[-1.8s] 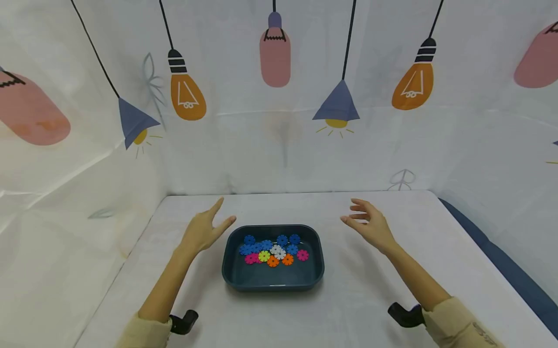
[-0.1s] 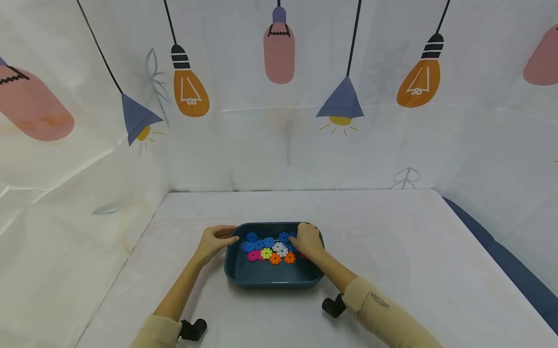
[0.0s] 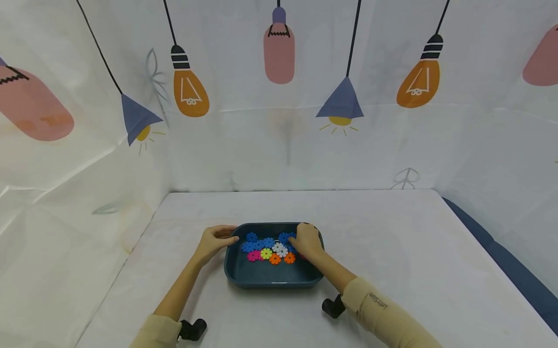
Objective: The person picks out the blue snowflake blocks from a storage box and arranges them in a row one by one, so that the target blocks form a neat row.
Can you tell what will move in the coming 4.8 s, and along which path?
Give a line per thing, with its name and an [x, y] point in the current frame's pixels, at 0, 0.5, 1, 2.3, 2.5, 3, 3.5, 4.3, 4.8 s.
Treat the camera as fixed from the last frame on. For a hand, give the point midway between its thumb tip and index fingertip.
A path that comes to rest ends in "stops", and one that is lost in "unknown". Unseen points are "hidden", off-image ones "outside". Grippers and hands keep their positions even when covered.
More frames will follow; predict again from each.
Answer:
blue snowflake block: hidden hidden hidden [289, 235] [305, 224] [334, 219] [330, 224] stops
right hand: [294, 243] [293, 245] [286, 242] [294, 233] [310, 222] [341, 219] [337, 221] [303, 217] [284, 241]

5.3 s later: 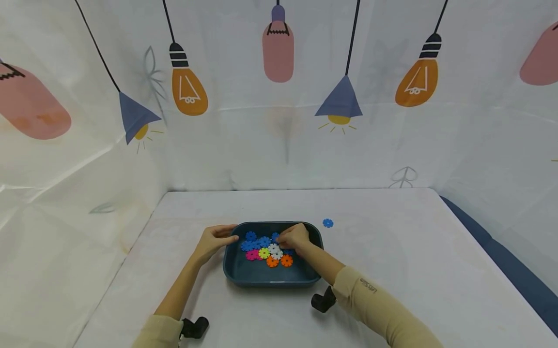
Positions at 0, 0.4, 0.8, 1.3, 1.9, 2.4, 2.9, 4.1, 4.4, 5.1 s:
blue snowflake block: [275, 237] [280, 229] [331, 209] [341, 220] [331, 222] stops
right hand: [277, 242] [286, 229] [338, 208] [348, 220] [339, 220] [340, 218] [323, 211] [262, 236] [259, 238] [243, 239]

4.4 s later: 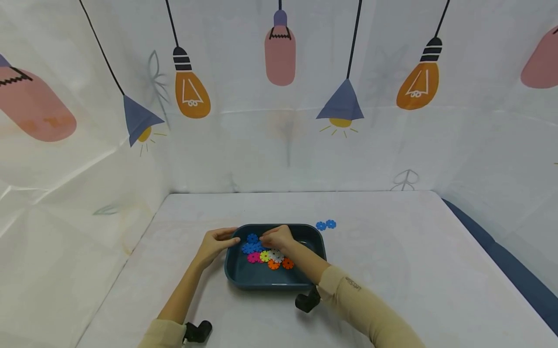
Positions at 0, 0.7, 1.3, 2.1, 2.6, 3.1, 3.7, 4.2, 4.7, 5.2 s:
blue snowflake block: [252, 239] [247, 239] [257, 233] [271, 224] [331, 211] [346, 223] [341, 225] stops
right hand: [260, 240] [244, 241] [243, 238] [277, 224] [340, 211] [355, 222] [350, 222] [352, 219] [312, 220] [271, 232]

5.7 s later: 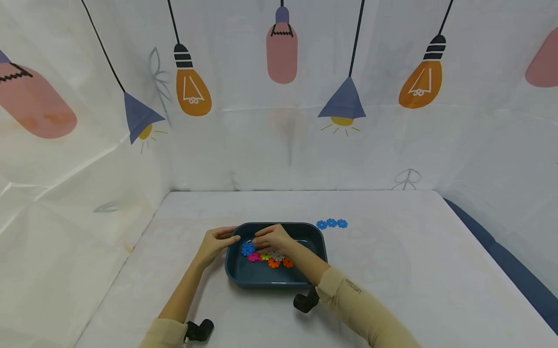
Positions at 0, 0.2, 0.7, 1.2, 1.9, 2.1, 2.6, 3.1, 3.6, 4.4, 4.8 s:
blue snowflake block: [249, 246] [249, 246] hidden hidden [240, 248] [240, 252] [238, 262] [261, 239] [307, 219] [358, 226] [353, 224]
blue snowflake block: [246, 250] [246, 250] [246, 250] [246, 250] [241, 258] [245, 273] stops
right hand: [253, 241] [248, 244] [239, 247] [240, 243] [242, 249] [235, 256] [236, 260] [261, 238] [312, 220] [366, 225] [363, 222]

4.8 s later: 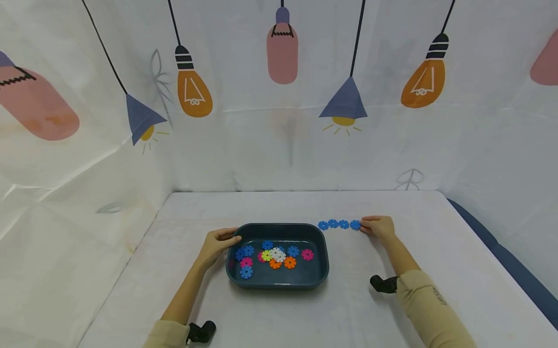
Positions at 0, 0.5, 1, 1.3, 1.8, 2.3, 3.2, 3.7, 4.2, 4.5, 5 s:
pink snowflake block: [247, 263] [247, 263] [247, 263] [247, 263] [247, 263] [237, 263] [250, 248] [254, 254] [248, 267] stops
right hand: [365, 223] [365, 218] [312, 215] [284, 231] [252, 256] [237, 265] [252, 248] [257, 254] [252, 266] [248, 253] [237, 258]

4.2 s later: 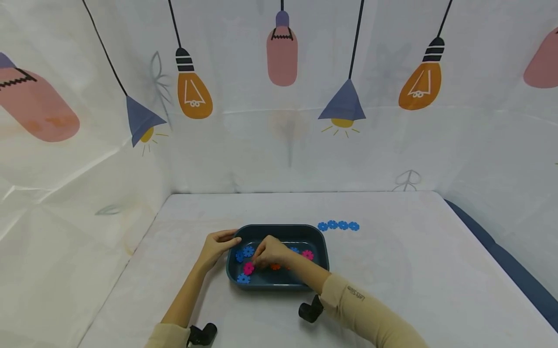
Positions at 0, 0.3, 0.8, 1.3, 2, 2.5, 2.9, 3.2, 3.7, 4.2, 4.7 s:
blue snowflake block: [240, 256] [240, 256] [238, 256] [241, 249] [296, 223] [356, 215] [368, 226] stops
right hand: [252, 267] [248, 254] [237, 259] [243, 251] [302, 223] [365, 215] [376, 225] [375, 226] [374, 225] [374, 224] [343, 212]

